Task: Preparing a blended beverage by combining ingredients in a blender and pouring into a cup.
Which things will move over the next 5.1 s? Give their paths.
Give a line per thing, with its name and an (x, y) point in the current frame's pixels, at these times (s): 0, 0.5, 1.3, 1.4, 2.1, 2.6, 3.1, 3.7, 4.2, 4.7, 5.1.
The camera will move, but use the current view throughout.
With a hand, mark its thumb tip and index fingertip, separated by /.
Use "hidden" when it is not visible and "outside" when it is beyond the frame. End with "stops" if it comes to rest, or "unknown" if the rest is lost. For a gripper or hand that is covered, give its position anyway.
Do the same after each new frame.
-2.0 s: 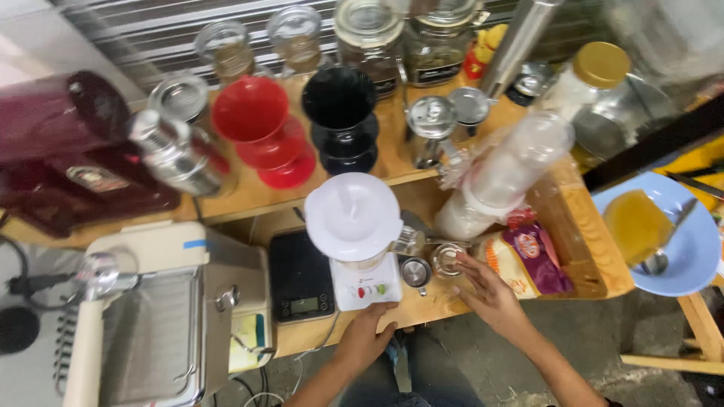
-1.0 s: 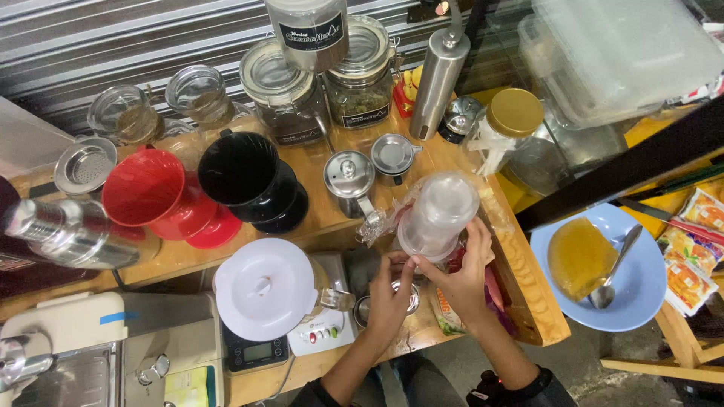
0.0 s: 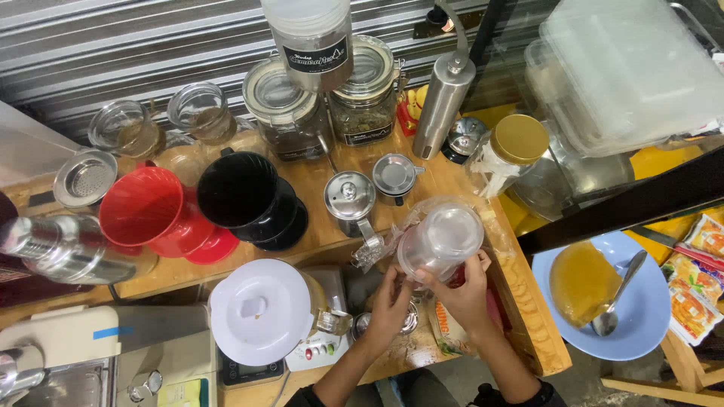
clear plastic cup: (442, 240) (440, 238) (452, 242) (449, 238) (469, 223) (483, 229) (460, 254) (392, 352) (397, 372) outside (378, 384)
left hand: (412, 278)/(415, 271) (409, 278)/(415, 275) (411, 279)/(416, 277) (411, 279)/(415, 279) (410, 276)/(410, 277) (409, 283)/(404, 279) (414, 301)/(410, 291) (385, 373)/(385, 358) outside outside/(395, 379) outside/(360, 359)
right hand: (418, 274)/(443, 248) (419, 281)/(448, 242) (417, 281)/(455, 238) (417, 281)/(454, 237) (437, 292)/(501, 234) (446, 302)/(513, 242) (435, 335)/(495, 271) (400, 392)/(437, 345) outside/(435, 379) outside/(403, 375) (407, 355)/(422, 311)

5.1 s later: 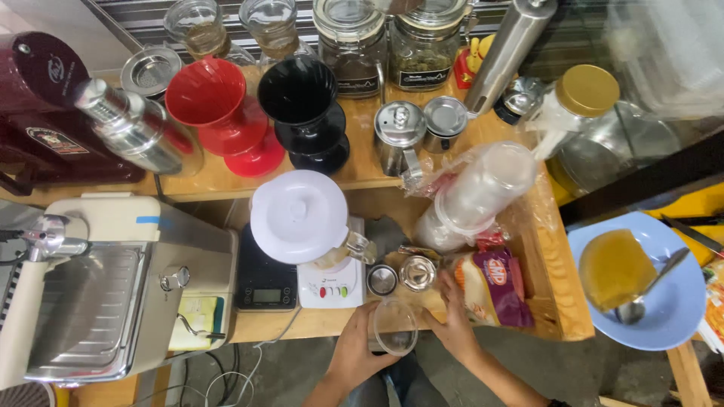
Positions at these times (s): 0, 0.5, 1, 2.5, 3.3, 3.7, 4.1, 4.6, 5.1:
clear plastic cup: (393, 327) (373, 314) (361, 333) (379, 338) (381, 346) (380, 343) (381, 347) (385, 354) (383, 358)
orange-labelled condensed milk can: (417, 272) (420, 272) (424, 315) (438, 328) (438, 354) (444, 362) (445, 365) (444, 371) (431, 368)
left hand: (402, 354)/(378, 302) (382, 339)/(362, 291) (367, 363)/(347, 307) (393, 368)/(371, 302) (398, 377)/(373, 311) (395, 373)/(371, 311) (399, 377)/(375, 314) (404, 385)/(383, 321) (400, 383)/(389, 321)
right hand: (421, 310)/(443, 272) (405, 289)/(423, 259) (417, 340)/(428, 287) (437, 348)/(418, 370) (436, 373)/(419, 406) (438, 378)/outside (436, 386)/outside (436, 393)/outside (428, 389)/outside

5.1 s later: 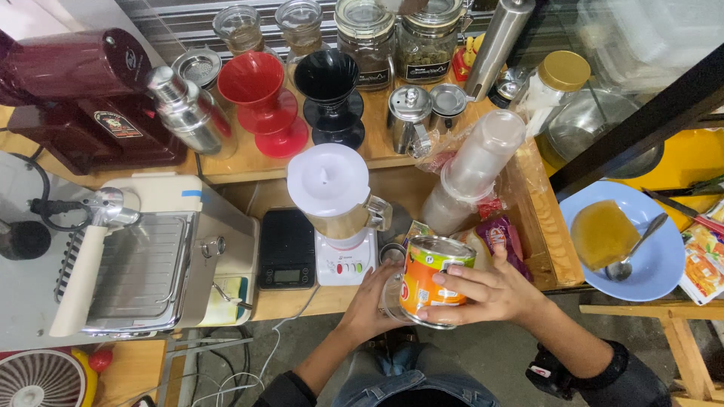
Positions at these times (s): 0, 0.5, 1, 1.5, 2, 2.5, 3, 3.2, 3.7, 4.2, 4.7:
clear plastic cup: (395, 300) (389, 300) (388, 301) (392, 305) (390, 313) (392, 309) (399, 315) (397, 310) (401, 315) (397, 310) (406, 318)
orange-labelled condensed milk can: (437, 282) (431, 287) (429, 285) (436, 280) (419, 284) (430, 278) (433, 273) (438, 272) (432, 275) stops
left hand: (411, 322)/(399, 267) (407, 325)/(396, 268) (411, 333)/(395, 274) (409, 334)/(394, 275) (411, 337)/(396, 275) (407, 337)/(394, 280) (411, 342)/(400, 281) (409, 339)/(398, 279) (414, 341)/(401, 282) (411, 338)/(400, 280) (416, 347)/(402, 285)
right hand: (435, 304)/(424, 317) (428, 312)/(419, 324) (428, 310)/(418, 323) (434, 304)/(423, 316) (420, 304)/(409, 320) (429, 303)/(417, 315) (433, 292)/(419, 308) (439, 294)/(424, 306) (434, 296)/(420, 309) (433, 299)/(420, 312) (439, 300)/(424, 317)

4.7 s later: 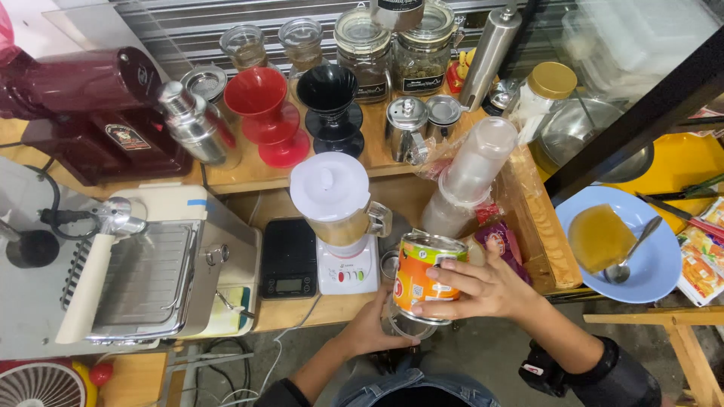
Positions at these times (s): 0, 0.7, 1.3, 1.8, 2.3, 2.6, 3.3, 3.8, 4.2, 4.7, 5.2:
orange-labelled condensed milk can: (430, 277) (432, 295) (445, 293) (447, 294) (445, 310) (450, 301) (447, 307) (462, 308) (453, 309) (463, 304) (441, 298)
left hand: (415, 347)/(400, 286) (413, 355)/(398, 297) (410, 356)/(393, 298) (411, 357)/(393, 298) (414, 362)/(395, 302) (414, 363)/(396, 303) (412, 361)/(398, 301) (409, 356)/(392, 296) (410, 352)/(395, 293) (407, 348)/(392, 290) (405, 349)/(391, 291)
right hand: (435, 298)/(420, 312) (434, 316)/(422, 332) (445, 322)/(434, 331) (448, 316)/(436, 330) (444, 333)/(435, 349) (449, 327)/(439, 339) (447, 327)/(437, 343) (457, 332)/(449, 348) (450, 331)/(442, 349) (458, 327)/(450, 343) (440, 323)/(431, 336)

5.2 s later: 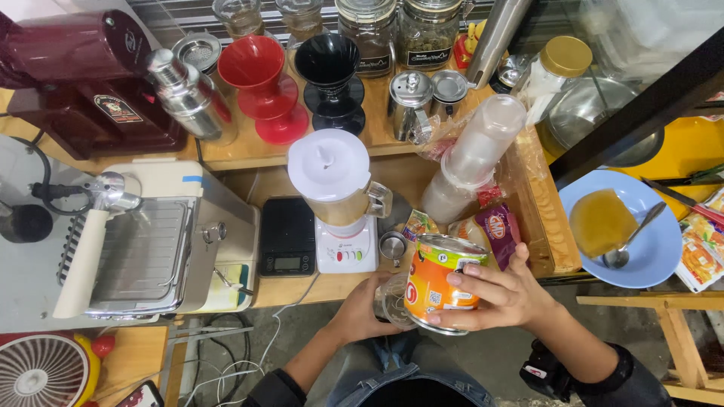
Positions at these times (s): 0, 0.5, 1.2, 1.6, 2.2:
clear plastic cup: (394, 301) (393, 297) (382, 297) (379, 301) (380, 305)
orange-labelled condensed milk can: (445, 283) (445, 291) (426, 289) (417, 293) (423, 294)
left hand: (405, 331)/(392, 274) (398, 326)/(386, 270) (392, 325)/(380, 269) (391, 328)/(380, 275) (391, 334)/(376, 277)
right hand: (443, 308)/(434, 321) (442, 312)/(433, 328) (426, 310)/(417, 319) (417, 315)/(409, 324) (421, 315)/(411, 323)

